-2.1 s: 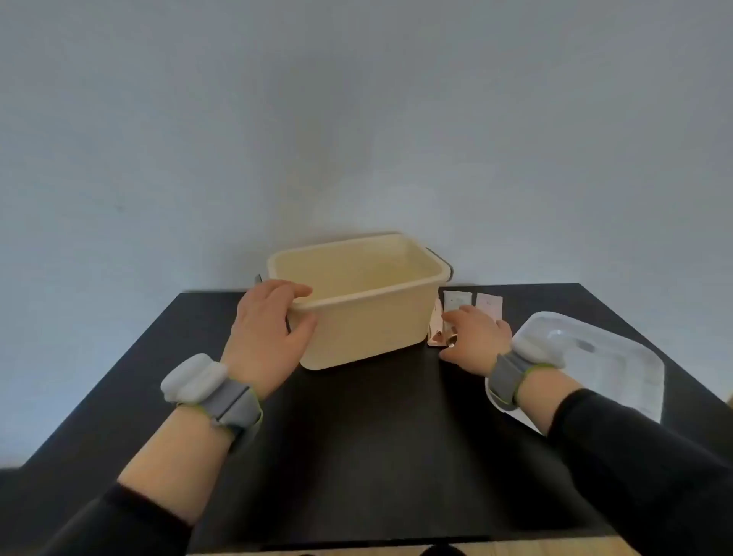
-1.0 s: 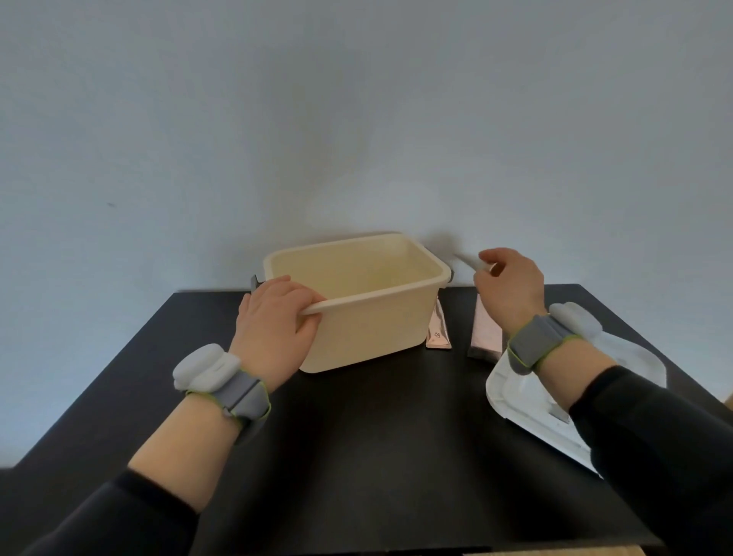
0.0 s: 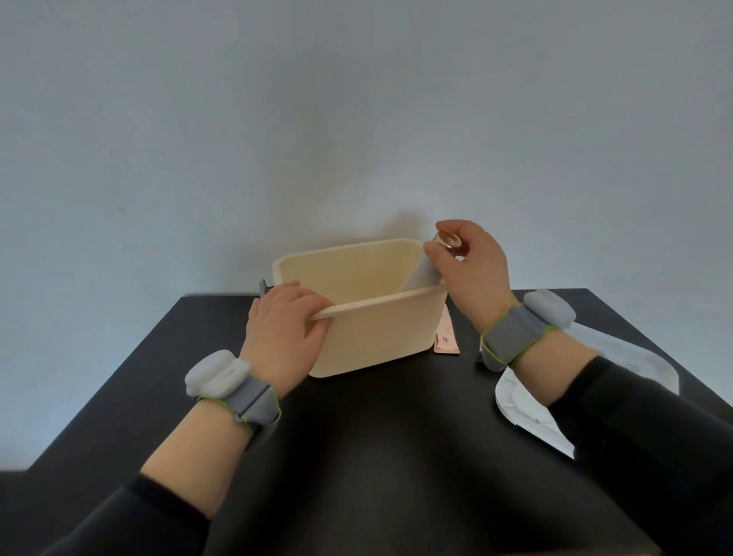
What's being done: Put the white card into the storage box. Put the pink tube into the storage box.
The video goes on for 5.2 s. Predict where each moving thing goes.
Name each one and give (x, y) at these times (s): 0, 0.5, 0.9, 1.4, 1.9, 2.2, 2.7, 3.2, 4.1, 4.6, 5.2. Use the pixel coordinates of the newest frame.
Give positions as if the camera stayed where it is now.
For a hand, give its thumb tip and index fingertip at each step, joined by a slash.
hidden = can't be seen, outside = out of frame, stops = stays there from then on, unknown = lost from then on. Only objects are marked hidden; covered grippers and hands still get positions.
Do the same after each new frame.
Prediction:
cream plastic storage box: (365, 307) (365, 307) (365, 307) (365, 306) (372, 326) (378, 344) (383, 365) (378, 357) (359, 350) stops
flat white card-like tube: (428, 266) (412, 277) (413, 282) hidden hidden hidden hidden hidden hidden hidden hidden
pink tube: (444, 331) (444, 331) (444, 331) (444, 331) (444, 331) hidden hidden hidden hidden hidden (458, 267)
left hand: (325, 310)/(334, 305) (324, 311)/(333, 303) (324, 310)/(332, 291) (326, 310)/(334, 293) (323, 332)/(334, 312) (317, 357)/(333, 332) (334, 396)/(321, 326) (324, 384)/(290, 307) (304, 373)/(274, 297) stops
right hand: (429, 241)/(433, 223) (416, 253)/(427, 252) (422, 259)/(430, 259) (433, 273)/(432, 267) (445, 298)/(446, 279) (454, 321)/(453, 301) (488, 305)/(484, 293) (485, 336)/(478, 321) (451, 346)/(449, 343) (458, 341)/(457, 349) (485, 277)/(469, 260)

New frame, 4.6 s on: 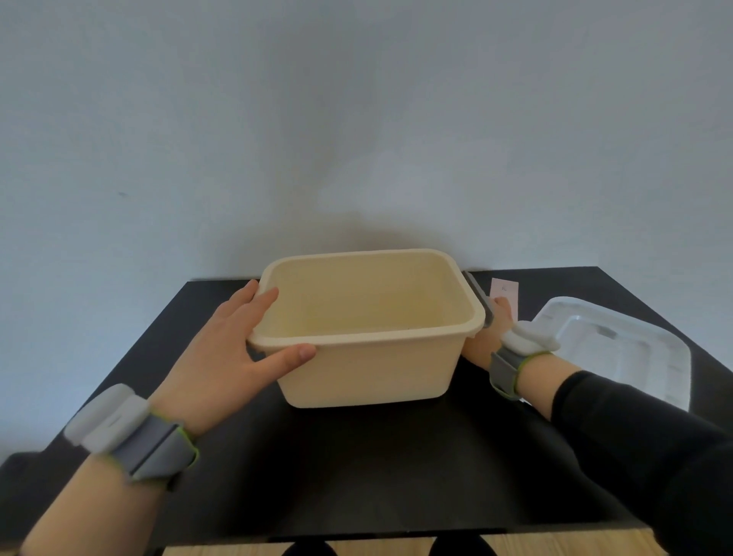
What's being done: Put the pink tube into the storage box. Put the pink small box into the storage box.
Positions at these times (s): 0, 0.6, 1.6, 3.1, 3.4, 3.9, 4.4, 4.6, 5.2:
pink tube: hidden (465, 244) (396, 261) (374, 315) (371, 317) hidden hidden hidden hidden
left hand: (308, 354)/(278, 279) (308, 353)/(279, 280) (307, 354)/(285, 287) stops
right hand: (464, 321)/(464, 329) (492, 255)/(476, 238) (428, 249)/(420, 235) (401, 286)/(394, 288) (401, 287)/(395, 288) (402, 275)/(400, 283) (407, 260)/(401, 267) (417, 251)/(412, 258) (479, 280)/(487, 263)

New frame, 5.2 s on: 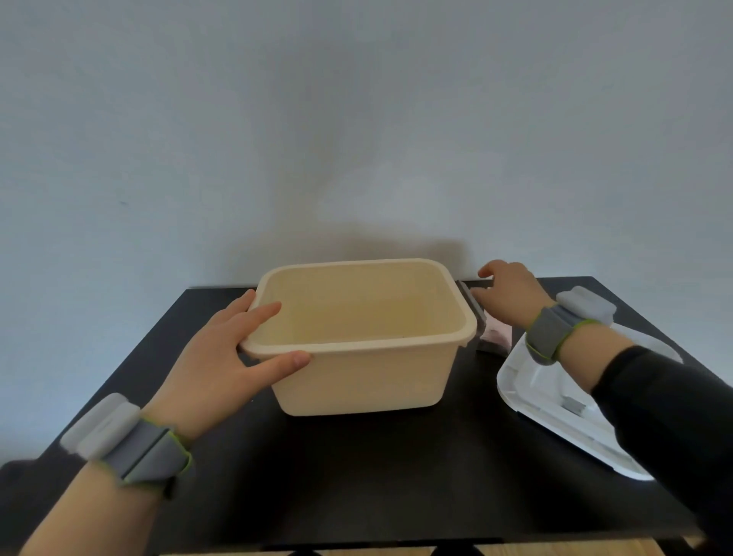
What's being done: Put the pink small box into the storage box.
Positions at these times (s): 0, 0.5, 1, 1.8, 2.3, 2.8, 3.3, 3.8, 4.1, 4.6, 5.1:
small pink box: (496, 329) (496, 329) (493, 301) (476, 286) (468, 256) (452, 216) (380, 237) (349, 275) (339, 299) (346, 326) (350, 327)
right hand: (473, 289)/(482, 273) (469, 325)/(486, 309) (464, 332)/(472, 317) (470, 284)/(470, 268) (464, 256)/(459, 233) (450, 237)/(444, 203) (405, 253)/(385, 222) (385, 279)/(359, 256) (371, 294)/(358, 280) (366, 325)/(355, 302) (384, 335)/(358, 314)

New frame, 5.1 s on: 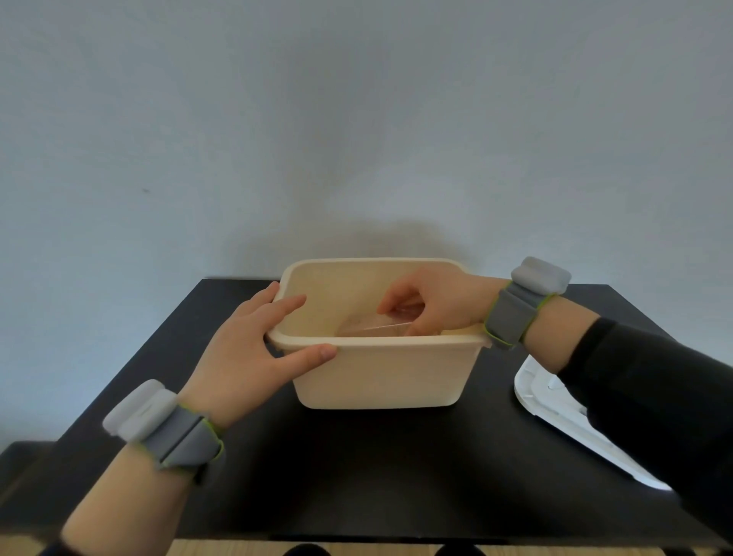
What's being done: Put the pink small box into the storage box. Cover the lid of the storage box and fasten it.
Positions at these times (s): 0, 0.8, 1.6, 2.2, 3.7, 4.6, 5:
white lid with gray handle: (605, 400) (605, 400) (605, 400) (605, 400) (625, 386) (572, 309) (548, 251)
left hand: (330, 356)/(309, 290) (330, 356)/(310, 292) (344, 349)/(317, 273) (363, 339)/(338, 280) (367, 341)/(343, 296) (368, 339)/(344, 296) (367, 337)/(339, 289)
right hand: (405, 333)/(378, 312) (395, 306)/(382, 300) (417, 287)/(408, 284) (508, 276)/(497, 260) (522, 367)/(527, 359) (558, 274)/(557, 277) (564, 213)/(559, 212)

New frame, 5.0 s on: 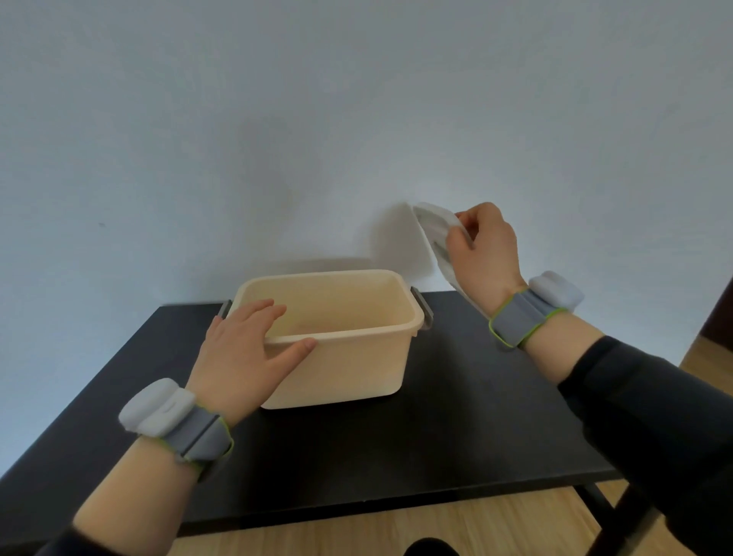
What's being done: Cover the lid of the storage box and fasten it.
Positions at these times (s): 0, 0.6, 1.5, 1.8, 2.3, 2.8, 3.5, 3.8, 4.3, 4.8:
white lid with gray handle: (452, 254) (399, 212) (335, 249) (330, 266) (321, 280) (324, 295) stops
left hand: (310, 332)/(287, 296) (309, 332)/(283, 290) (290, 309)/(227, 250) (292, 322)/(229, 255) (284, 327)/(226, 277) (286, 335)/(245, 298) (285, 336)/(239, 296) stops
right hand: (458, 224)/(456, 224) (445, 160)/(447, 166) (421, 197)/(439, 213) (405, 226)/(415, 231) (394, 242)/(405, 259) (394, 257)/(404, 276) (393, 262)/(399, 283) (392, 263)/(401, 285) (391, 262)/(404, 279) (385, 269)/(395, 294)

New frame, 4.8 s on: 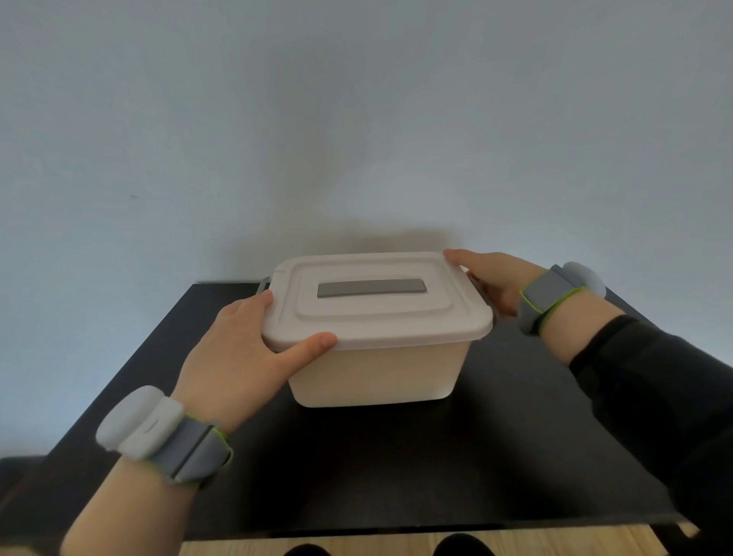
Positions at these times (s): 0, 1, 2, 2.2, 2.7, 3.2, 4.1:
cream plastic storage box: (374, 347) (374, 347) (374, 347) (374, 347) (378, 349) (398, 325) (413, 277)
white lid with gray handle: (373, 291) (373, 292) (373, 292) (373, 291) (374, 291) (393, 276) (408, 246)
left hand: (330, 339)/(273, 282) (334, 334)/(284, 306) (330, 336)/(285, 301) (332, 334)/(285, 299) (331, 340)/(290, 276) (360, 312)/(320, 287) (384, 266)/(348, 263)
right hand: (438, 256)/(449, 284) (446, 270)/(470, 282) (447, 267)/(467, 285) (447, 268)/(467, 285) (447, 268)/(466, 285) (464, 256)/(479, 274) (470, 227)/(478, 239)

